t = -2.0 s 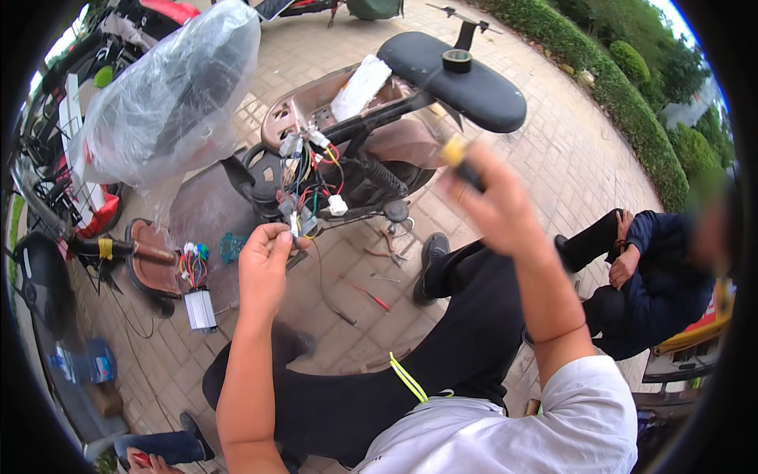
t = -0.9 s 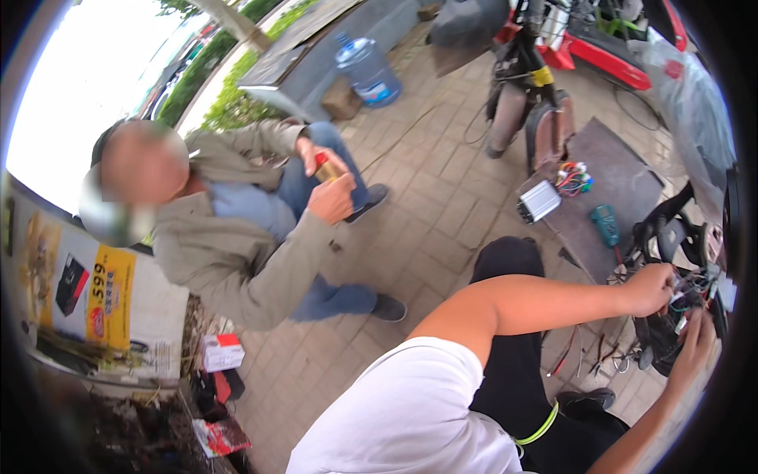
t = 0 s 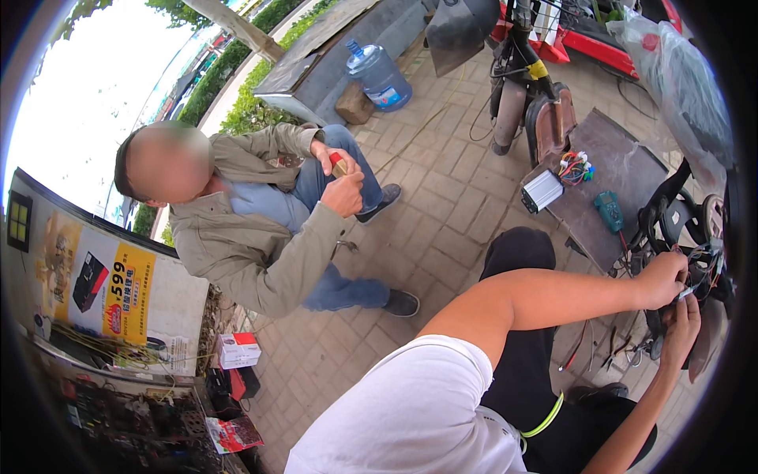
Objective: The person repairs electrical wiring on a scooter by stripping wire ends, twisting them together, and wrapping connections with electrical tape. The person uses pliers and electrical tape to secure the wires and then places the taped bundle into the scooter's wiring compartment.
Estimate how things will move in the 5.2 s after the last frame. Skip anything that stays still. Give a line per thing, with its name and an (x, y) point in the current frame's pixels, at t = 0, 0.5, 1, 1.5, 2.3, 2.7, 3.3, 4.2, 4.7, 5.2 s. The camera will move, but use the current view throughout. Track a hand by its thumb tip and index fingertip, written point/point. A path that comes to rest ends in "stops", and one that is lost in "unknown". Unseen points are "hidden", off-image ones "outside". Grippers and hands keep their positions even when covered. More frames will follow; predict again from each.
small white plastic connector: (686, 292) (683, 288) (672, 278) (686, 293) (674, 280) (677, 281) (675, 281) (676, 277) (678, 287) (692, 303)
left hand: (677, 287)/(675, 280) (674, 280)/(676, 280) (671, 269)/(678, 265) (670, 292)/(679, 281) (673, 269)/(671, 274) (672, 283)/(669, 288) (674, 283)/(678, 265) (680, 264)/(672, 275) (670, 286)/(670, 281) (676, 297)/(685, 289)
right hand: (682, 297)/(680, 289) (678, 291)/(674, 281) (669, 289)/(664, 291) (697, 309)/(694, 309) (675, 287)/(672, 277) (678, 290)/(677, 286) (684, 281)/(688, 275) (674, 281)/(674, 268) (675, 293)/(671, 301) (692, 312)/(689, 326)

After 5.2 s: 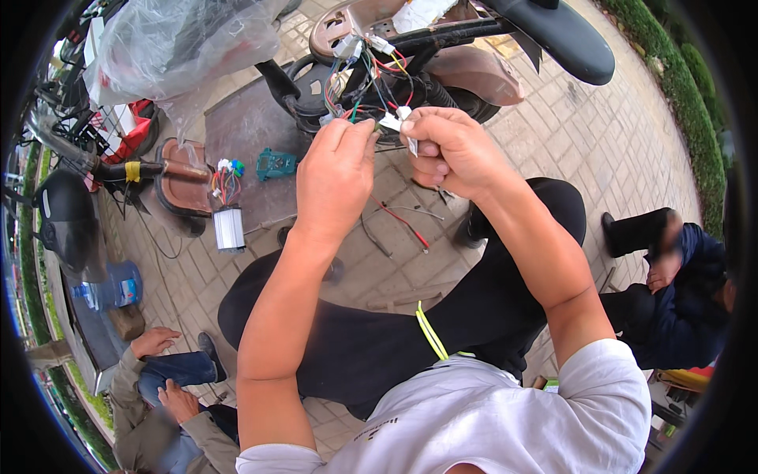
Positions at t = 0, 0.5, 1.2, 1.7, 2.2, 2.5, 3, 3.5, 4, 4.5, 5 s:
multicolored wire bundle with connectors: (365, 81) (362, 87) (361, 83) (350, 78) (350, 82) (363, 91) (373, 84) (382, 76) (374, 81) (381, 73) (360, 72)
small white plastic connector: (391, 122) (609, 51) hidden hidden hidden hidden hidden hidden hidden hidden hidden
left hand: (374, 142)/(370, 126) (355, 152)/(350, 142) (389, 157)/(365, 145) (395, 143)/(364, 148) (398, 168)/(355, 176) (378, 190)/(365, 190) (352, 151)/(345, 155) (362, 100)/(351, 91) (313, 100)/(313, 94) (358, 96)/(349, 85) (313, 100)/(324, 103)
right hand: (405, 124)/(420, 135) (551, 44)/(538, 68) (364, 116)/(371, 142) (356, 81)/(350, 103) (364, 62)/(370, 88) (422, 67)/(409, 79) (427, 80)/(427, 104) (449, 85)/(460, 130) (399, 123)/(405, 100) (441, 85)/(441, 80) (461, 53)/(456, 45)

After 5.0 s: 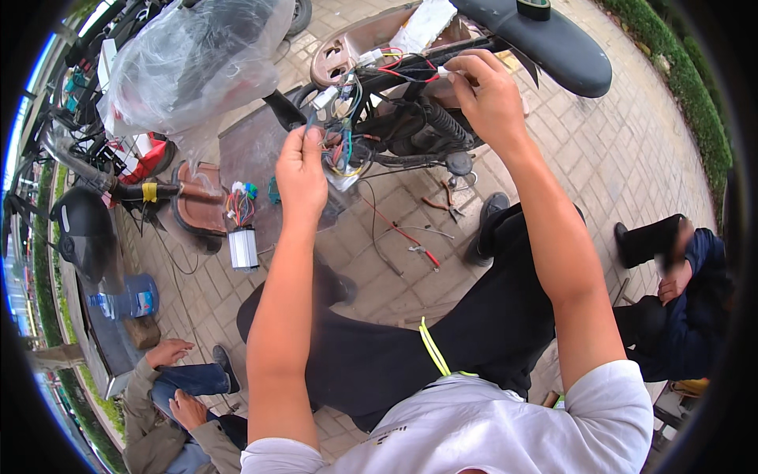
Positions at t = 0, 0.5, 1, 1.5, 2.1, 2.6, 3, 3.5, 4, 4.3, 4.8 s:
multicolored wire bundle with connectors: (358, 101) (379, 99) (380, 100) (380, 97) (380, 94) (385, 93) (384, 93) (384, 94) (383, 93) (383, 94) (380, 100)
left hand: (315, 129)/(327, 131) (381, 173)/(378, 160) (339, 137)/(348, 133) (381, 130)/(369, 111) (364, 109)/(368, 111) (369, 106)/(380, 109) (370, 106)/(381, 111) (366, 108)/(379, 111) (366, 111)/(381, 113) (365, 109)/(379, 112) (347, 105)/(362, 106)
right hand: (455, 75)/(450, 68) (390, 144)/(396, 138) (377, 153)/(377, 147) (391, 147)/(385, 138) (382, 149)/(385, 131) (377, 139)/(374, 143) (382, 139)/(380, 145) (384, 137)/(380, 147) (386, 136)/(383, 146) (385, 137)/(384, 147) (380, 151)/(384, 160)

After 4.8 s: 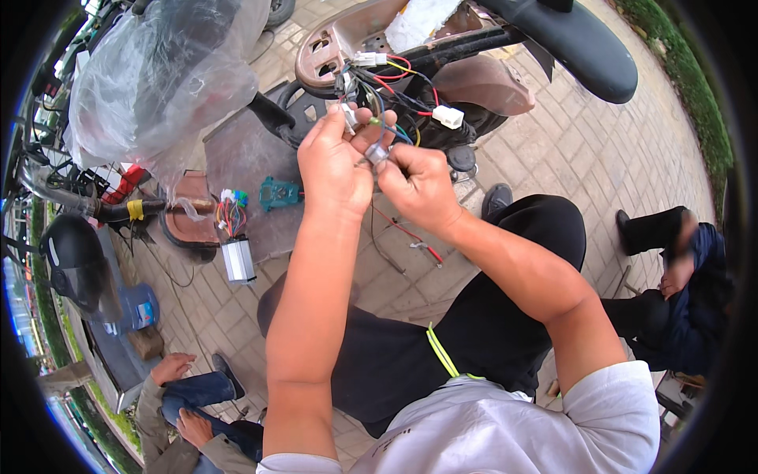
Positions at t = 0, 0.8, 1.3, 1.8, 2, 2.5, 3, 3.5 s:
multicolored wire bundle with connectors: (379, 101) (370, 111) (370, 108) (364, 106) (356, 102) (369, 101) (369, 108) (369, 111)
left hand: (340, 108)/(358, 108) (302, 56)/(315, 71) (285, 50)/(294, 59) (316, 52)/(322, 47) (328, 62)/(331, 46) (394, 130)/(360, 118) (368, 147)/(382, 176) (403, 182)/(407, 177)
right hand: (381, 160)/(386, 168) (389, 237)/(381, 215) (382, 240)/(356, 198) (394, 114)/(393, 70) (352, 122)/(346, 64) (364, 65)/(377, 70) (385, 58)/(390, 68) (395, 76)/(391, 49)

